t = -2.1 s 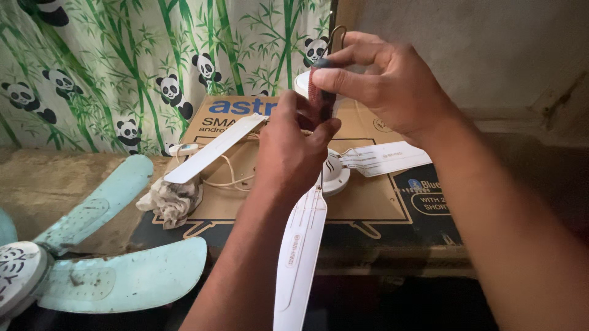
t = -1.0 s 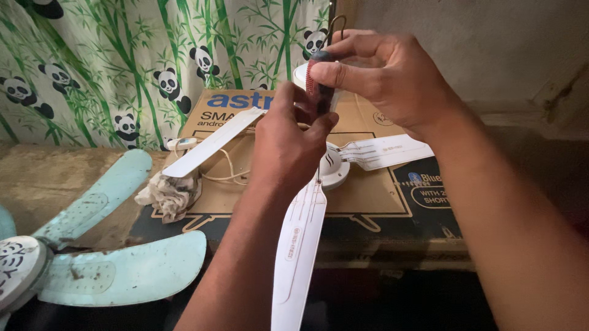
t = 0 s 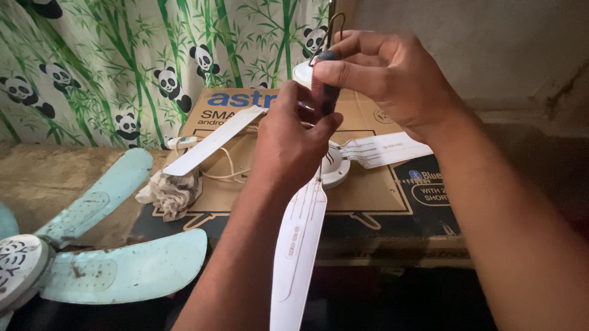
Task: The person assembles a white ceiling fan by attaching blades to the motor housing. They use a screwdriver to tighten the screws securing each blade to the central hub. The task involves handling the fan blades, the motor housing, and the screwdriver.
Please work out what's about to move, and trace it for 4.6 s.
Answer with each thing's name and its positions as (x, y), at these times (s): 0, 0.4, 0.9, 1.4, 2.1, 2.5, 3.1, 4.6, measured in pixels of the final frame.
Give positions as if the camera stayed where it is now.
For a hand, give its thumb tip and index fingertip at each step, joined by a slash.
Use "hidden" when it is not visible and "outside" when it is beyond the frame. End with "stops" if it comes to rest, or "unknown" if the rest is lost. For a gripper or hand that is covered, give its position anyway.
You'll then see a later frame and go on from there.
left hand: (338, 115)/(315, 104) (344, 116)/(317, 105) (338, 114)/(317, 106) (333, 122)/(327, 113) (337, 114)/(321, 105) (345, 116)/(323, 106) (346, 106)/(322, 93) (340, 91)/(309, 80)
right hand: (324, 75)/(322, 69) (321, 72)/(318, 84) (327, 64)/(321, 97) (336, 54)/(323, 84) (325, 72)/(318, 79) (331, 63)/(330, 64) (324, 65)/(323, 66) (326, 72)/(324, 66)

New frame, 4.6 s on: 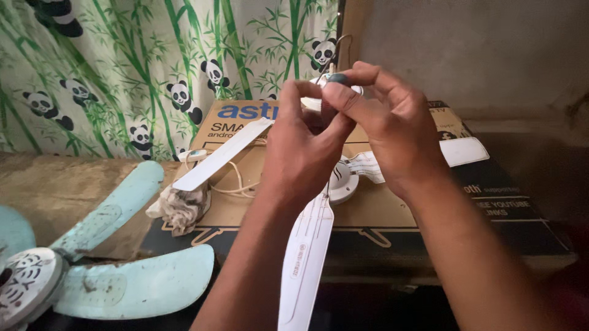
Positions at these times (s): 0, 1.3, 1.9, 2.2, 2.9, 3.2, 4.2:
left hand: (352, 109)/(320, 96) (349, 114)/(333, 96) (350, 114)/(328, 101) (353, 119)/(327, 111) (356, 117)/(328, 111) (357, 121)/(342, 109) (352, 115)/(339, 104)

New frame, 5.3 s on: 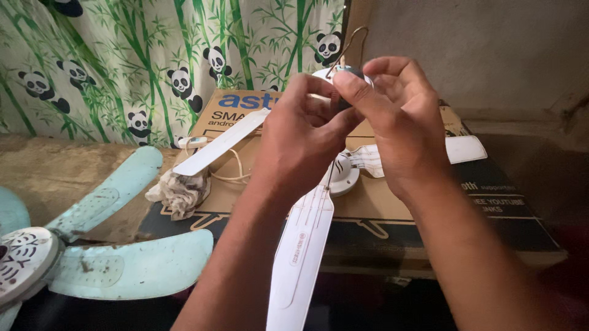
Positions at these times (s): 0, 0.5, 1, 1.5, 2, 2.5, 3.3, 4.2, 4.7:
red-handled screwdriver: (338, 109) (335, 107) (336, 109) (342, 125) (337, 107) (337, 112) (337, 106) (320, 112) (310, 131)
left hand: (360, 107)/(338, 99) (357, 105)/(342, 95) (354, 108)/(336, 101) (345, 107)/(337, 98) (356, 112)/(327, 99) (365, 111)/(334, 89) (358, 99)/(338, 72) (332, 77)/(326, 73) (333, 104)/(302, 87)
right hand: (351, 81)/(355, 66) (346, 80)/(346, 69) (345, 80)/(344, 75) (360, 71)/(341, 89) (354, 75)/(351, 65) (345, 80)/(351, 78) (348, 76)/(341, 73) (336, 66)/(345, 50) (327, 85)/(336, 78)

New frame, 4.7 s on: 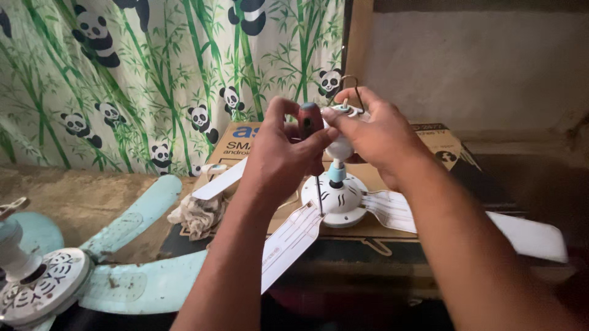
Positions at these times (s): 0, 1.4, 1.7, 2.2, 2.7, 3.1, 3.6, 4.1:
red-handled screwdriver: (314, 152) (317, 159) (317, 159) (318, 157) (320, 157) (317, 158) (334, 150) (331, 150)
white three-blade ceiling fan: (336, 188) (341, 192) (342, 191) (340, 190) (340, 191) (341, 194) (350, 184) (351, 186)
left hand: (333, 128)/(306, 115) (331, 117)/(307, 109) (330, 115)/(318, 96) (338, 116)/(305, 104) (333, 115)/(323, 106) (340, 117)/(316, 108) (350, 114)/(340, 101) (350, 120)/(324, 107)
right hand: (328, 113)/(337, 106) (349, 132)/(344, 122) (355, 130)/(348, 126) (353, 131)/(347, 128) (350, 144)/(347, 142) (341, 173)/(344, 159) (355, 163)/(354, 151) (350, 168)/(360, 170)

